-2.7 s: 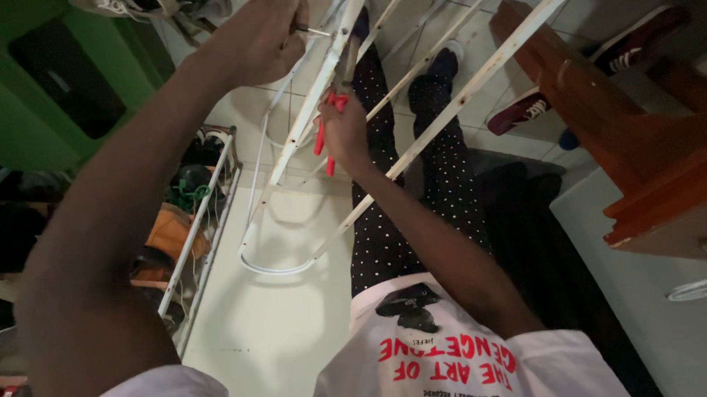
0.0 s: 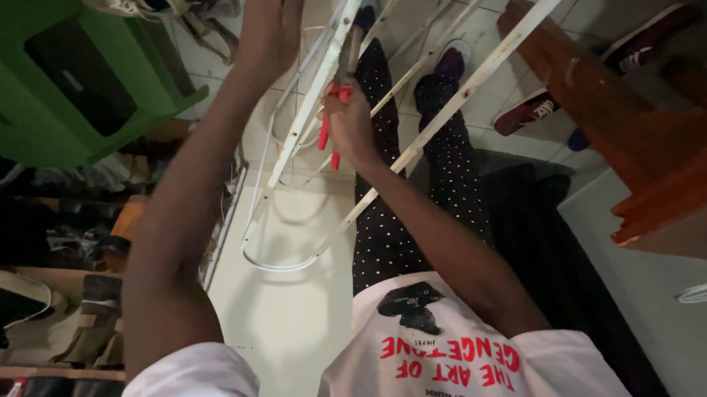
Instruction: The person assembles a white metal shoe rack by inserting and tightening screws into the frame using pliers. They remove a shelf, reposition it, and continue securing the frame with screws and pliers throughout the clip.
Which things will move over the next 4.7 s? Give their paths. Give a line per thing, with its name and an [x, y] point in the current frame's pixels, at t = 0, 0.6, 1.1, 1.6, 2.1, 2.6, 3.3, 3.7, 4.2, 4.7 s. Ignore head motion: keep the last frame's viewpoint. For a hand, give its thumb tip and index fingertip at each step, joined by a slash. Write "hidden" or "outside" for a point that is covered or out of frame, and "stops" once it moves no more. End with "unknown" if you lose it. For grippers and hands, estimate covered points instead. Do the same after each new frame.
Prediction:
red-handled pliers: [341, 93] [345, 94] [365, 125] [493, 227] [602, 275] [573, 261] [618, 280] [607, 292] [670, 361] [672, 373]
small screwdriver: hidden [316, 24] [317, 29] [285, 26] hidden hidden hidden hidden outside outside
white metal shoe rack frame: [362, 110] [363, 114] [358, 116] [335, 114] [283, 83] [213, 91] [306, 91] [344, 75] stops
right hand: [330, 99]/[328, 91] [332, 100]/[328, 86] [358, 151]/[345, 135] [475, 250]/[467, 230] [577, 282]/[579, 262] [559, 273]/[558, 253] [626, 282]/[598, 269] [588, 302]/[588, 278] [642, 361]/[694, 362] [661, 385]/[673, 357]

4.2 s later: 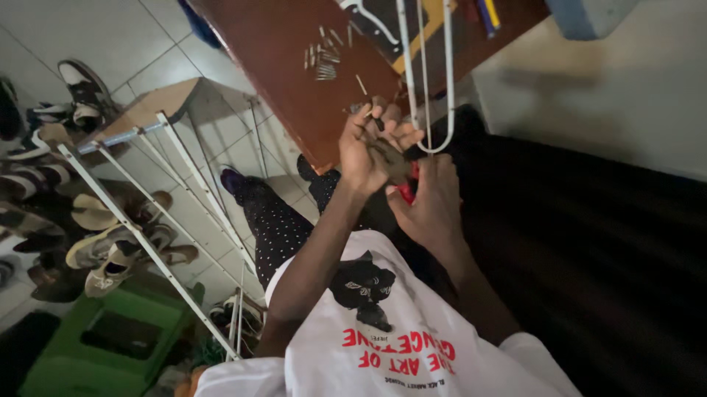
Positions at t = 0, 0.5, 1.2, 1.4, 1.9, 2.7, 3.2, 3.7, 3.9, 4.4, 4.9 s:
red-handled pliers: [402, 174] [403, 180] [437, 159] [392, 149] [392, 122] [401, 75] [393, 75] [396, 70] [431, 66] [454, 158] [427, 157]
small screwdriver: [367, 99] [374, 90] [333, 100] [350, 105] [338, 104] [308, 108] [316, 113] [315, 115] [334, 99] hidden hidden
left hand: [365, 103]/[377, 116] [369, 94]/[379, 108] [338, 102]/[346, 109] [354, 111]/[362, 116] [342, 107]/[351, 116] [321, 111]/[332, 112] [332, 112]/[335, 113] [332, 114]/[333, 112] [349, 103]/[339, 104] [381, 83]/[373, 79] [318, 96]/[312, 94]
right hand: [391, 191]/[413, 161] [393, 194]/[402, 170] [425, 160]/[422, 150] [377, 147]/[380, 142] [357, 148]/[365, 137] [394, 81]/[401, 79] [389, 77]/[398, 72] [393, 73]/[402, 67] [419, 72]/[425, 74] [439, 149]/[441, 149] [412, 156]/[424, 148]

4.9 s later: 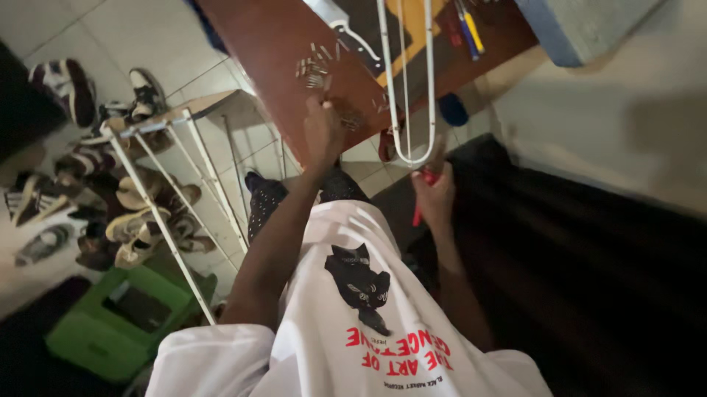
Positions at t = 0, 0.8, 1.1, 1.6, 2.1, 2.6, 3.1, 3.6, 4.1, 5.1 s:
red-handled pliers: [429, 176] [311, 128] [314, 127] [332, 142] hidden hidden hidden hidden [332, 150] [332, 150]
small screwdriver: hidden [291, 127] [287, 135] [303, 154] stops
thin white metal rod: hidden hidden hidden hidden hidden [195, 202] [186, 199] [173, 200] [88, 234] outside
left hand: [329, 105]/[324, 103] [304, 138]/[297, 141] [302, 145]/[292, 147] [216, 199]/[219, 198] [163, 223]/[162, 216] [208, 197]/[197, 183] [207, 195]/[189, 188] [193, 205]/[174, 200] [119, 250]/[94, 240] [279, 219]/[287, 192]
right hand: [414, 173]/[427, 167] [295, 136]/[304, 115] [296, 139]/[304, 118] [303, 170]/[306, 148] [236, 221]/[250, 203] [307, 218]/[308, 211] [323, 214]/[316, 218] [272, 222]/[281, 217] [261, 216]/[270, 213] [433, 107]/[434, 116]

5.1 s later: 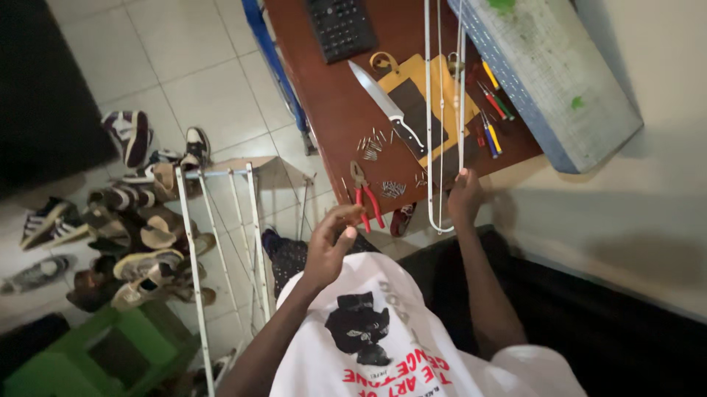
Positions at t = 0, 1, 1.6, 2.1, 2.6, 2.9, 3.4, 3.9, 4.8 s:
white metal shoe rack frame: [230, 270] [230, 270] [230, 270] [230, 270] [222, 299] [214, 292] [217, 293] [214, 303] [234, 293]
thin white metal rod: [460, 94] [434, 98] [436, 123] [436, 123] hidden hidden hidden hidden hidden
black-handled kitchen knife: [393, 112] [393, 112] [393, 112] [393, 112] [393, 112] [384, 150] [407, 161] [251, 227] [247, 217]
left hand: [353, 228]/[358, 208] [309, 260]/[305, 242] [252, 306]/[248, 293] [221, 269]/[218, 266] [217, 224]/[230, 231] [209, 216]/[223, 226] [210, 212]/[223, 219] [213, 211]/[224, 219] [225, 205]/[239, 215]
right hand: [462, 169]/[459, 178] [446, 160]/[447, 158] [372, 194]/[373, 188] [310, 239]/[314, 236] [405, 177]/[409, 162] [396, 174]/[402, 163] [407, 173]/[423, 165] [278, 230]/[285, 248] [260, 218]/[267, 231]

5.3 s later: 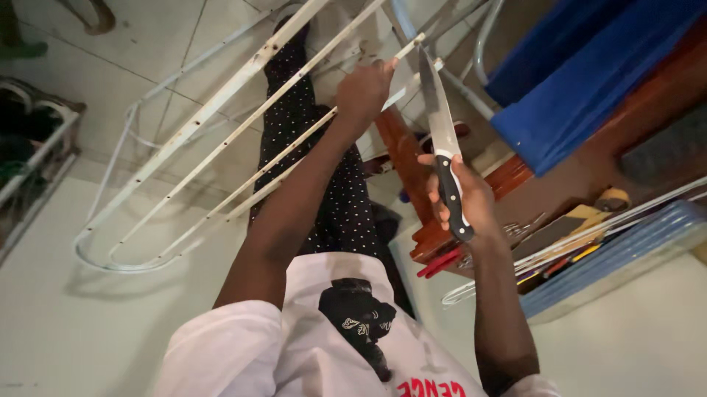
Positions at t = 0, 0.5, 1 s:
black-handled kitchen knife: [445, 149] [451, 142] [461, 136]
left hand: [393, 63]/[381, 79] [405, 66]/[393, 81] [407, 65]/[394, 82]
right hand: [459, 156]/[422, 160] [465, 151]/[430, 156] [480, 146]/[447, 152]

